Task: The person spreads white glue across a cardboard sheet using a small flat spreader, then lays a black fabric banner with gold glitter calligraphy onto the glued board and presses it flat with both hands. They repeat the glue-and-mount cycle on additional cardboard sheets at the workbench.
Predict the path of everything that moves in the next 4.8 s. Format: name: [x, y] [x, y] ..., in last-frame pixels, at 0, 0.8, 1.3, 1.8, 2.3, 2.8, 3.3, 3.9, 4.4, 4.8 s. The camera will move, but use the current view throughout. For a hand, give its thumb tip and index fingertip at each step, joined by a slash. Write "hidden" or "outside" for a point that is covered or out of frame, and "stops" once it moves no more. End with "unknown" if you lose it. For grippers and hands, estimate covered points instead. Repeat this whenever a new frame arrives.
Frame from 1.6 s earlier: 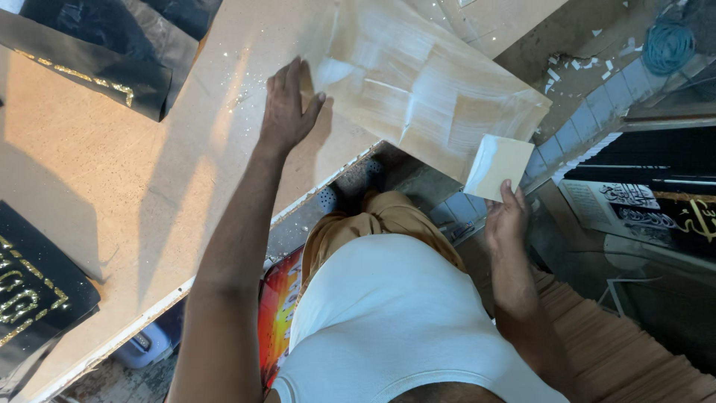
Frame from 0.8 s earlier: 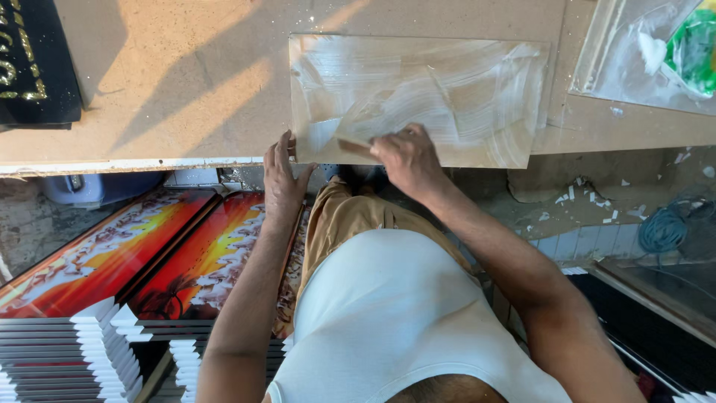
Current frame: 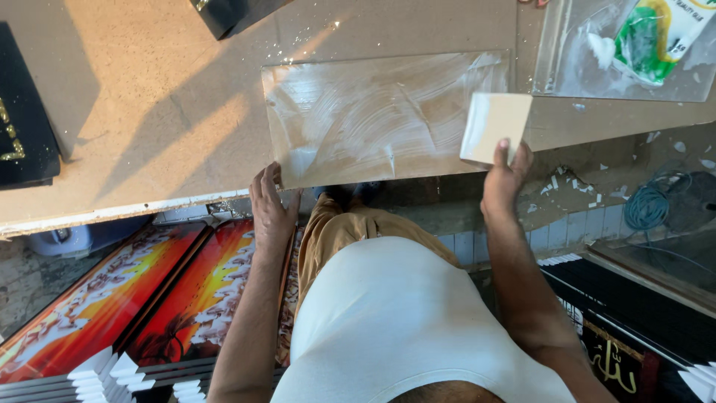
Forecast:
glue-coated cardboard sheet: [386, 119] [346, 79] stops
small flat glue spreader: [496, 128] [540, 112] stops
black banner with gold calligraphy: [233, 13] [233, 13] outside outside [304, 226] outside outside [381, 296] [362, 200] [346, 144]
left hand: [297, 191]/[275, 165] [297, 70]/[288, 56] outside unknown
right hand: [495, 140]/[497, 134] [533, 162]/[545, 160] [498, 251]/[510, 247] [493, 202]/[498, 193] [471, 72]/[472, 25] [366, 270]/[389, 217] [518, 245]/[534, 238] [521, 176]/[527, 169] [482, 119]/[482, 116] [468, 70]/[472, 71]

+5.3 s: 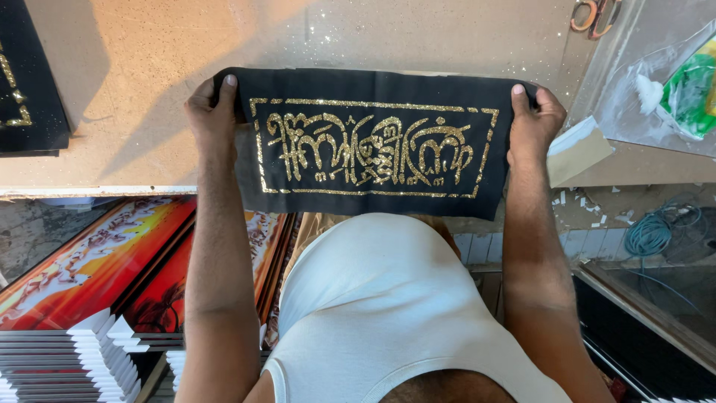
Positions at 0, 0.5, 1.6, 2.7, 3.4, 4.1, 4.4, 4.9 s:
black banner with gold calligraphy: [374, 143] [375, 141] [379, 139] [379, 143] [393, 105] [384, 105] stops
left hand: [232, 81]/[234, 79] [234, 76]/[229, 67] [230, 70]/[226, 71] [255, 139]/[248, 135] [197, 79]/[214, 80] [238, 83]/[237, 87] [232, 85]/[235, 89] [252, 76]/[215, 62]
right hand: [517, 88]/[516, 88] [524, 85]/[527, 81] [536, 80]/[539, 84] [515, 135]/[514, 134] [559, 86]/[544, 81] [543, 86]/[525, 90] [553, 85]/[538, 94] [541, 92]/[555, 86]

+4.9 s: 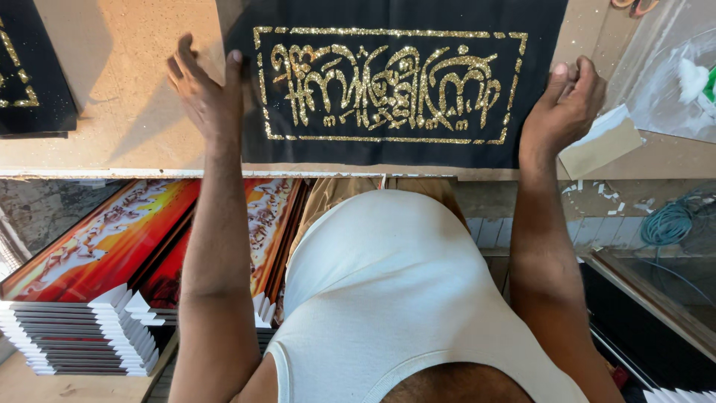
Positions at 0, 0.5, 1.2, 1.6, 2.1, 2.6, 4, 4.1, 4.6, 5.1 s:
black banner with gold calligraphy: [386, 84] [389, 88] [389, 88] [389, 88] [389, 88] [389, 88] [389, 88] [385, 87] [380, 113] [380, 122]
left hand: [244, 50]/[204, 34] [312, 96]/[262, 49] [305, 79]/[253, 25] [321, 66]/[264, 8] [319, 70]/[263, 15] [333, 70]/[285, 5] [310, 128]/[258, 77] [315, 130]/[263, 83] [381, 180]/[365, 126] [361, 174]/[364, 140]
right hand: [555, 68]/[571, 61] [472, 110]/[526, 66] [471, 86]/[538, 35] [468, 71]/[532, 14] [470, 70]/[535, 14] [422, 73]/[485, 7] [472, 127]/[531, 87] [461, 129]/[518, 89] [380, 177]/[397, 122] [397, 172]/[388, 145]

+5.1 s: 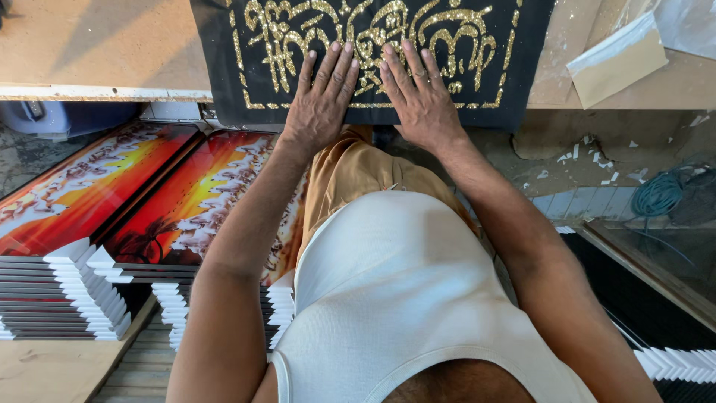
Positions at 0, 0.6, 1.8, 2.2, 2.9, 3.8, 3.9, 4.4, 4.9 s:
black banner with gold calligraphy: [375, 39] [373, 46] [373, 46] [374, 42] [376, 56] [371, 49] stops
left hand: [353, 101]/[356, 54] [379, 143]/[358, 76] [372, 116]/[381, 72] [195, 90]/[197, 110] [214, 92]/[222, 124] [203, 81]/[204, 95] [199, 56]/[194, 73] outside outside
right hand: [394, 102]/[384, 61] [427, 149]/[451, 103] [434, 111]/[424, 93] [413, 118]/[432, 82] [366, 63]/[387, 10] [344, 53]/[367, 3] [317, 55]/outside [293, 53]/outside [300, 60]/[319, 9]

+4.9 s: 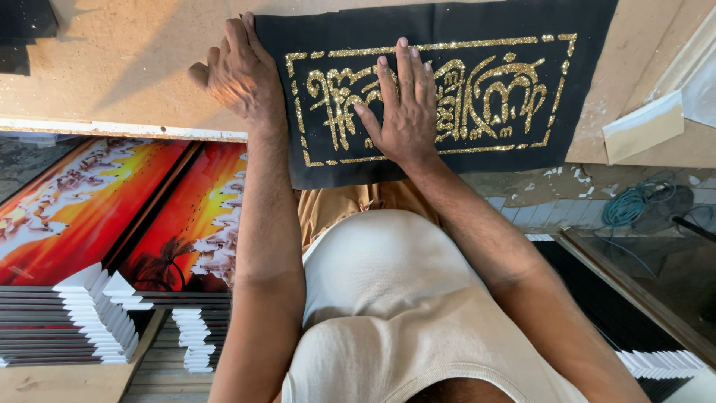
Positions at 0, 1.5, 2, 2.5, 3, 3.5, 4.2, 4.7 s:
black banner with gold calligraphy: [430, 96] [424, 94] [424, 94] [424, 94] [429, 95] [420, 102] outside hidden
left hand: [243, 15]/[239, 29] [370, 87]/[325, 31] [348, 96]/[291, 47] [390, 146]/[408, 111] [310, 173]/[285, 122] [353, 175]/[354, 172] [224, 76]/[221, 67] unknown
right hand: [357, 106]/[384, 60] [434, 94]/[465, 14] [503, 79]/[561, 25] [450, 139]/[436, 117] [485, 173]/[541, 110] [495, 170]/[520, 140] [508, 127]/[528, 89] [412, 89]/[467, 48]

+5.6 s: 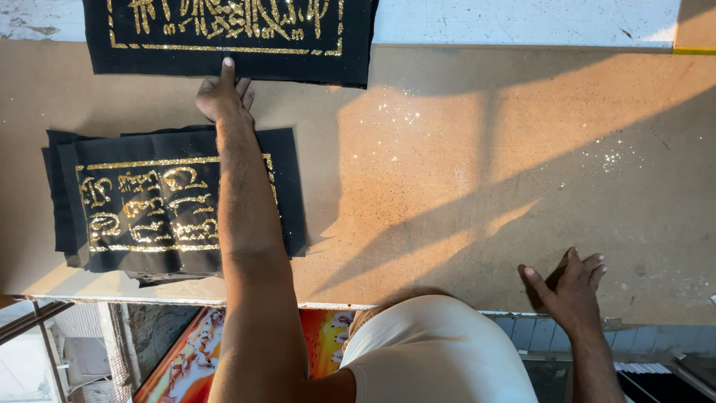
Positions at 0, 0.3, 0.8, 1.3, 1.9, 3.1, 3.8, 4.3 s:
small flat glue spreader: outside outside outside [712, 285] outside outside outside outside
black banner with gold calligraphy: [227, 17] [230, 4] [383, 17] stops
left hand: [227, 53]/[227, 72] [224, 50]/[225, 66] [434, 156]/[415, 137] [517, 225]/[507, 201] [569, 256]/[538, 195] outside outside outside
right hand: [526, 273]/[576, 255] [523, 274]/[573, 253] [621, 278]/[642, 271] [714, 299]/outside outside outside outside outside

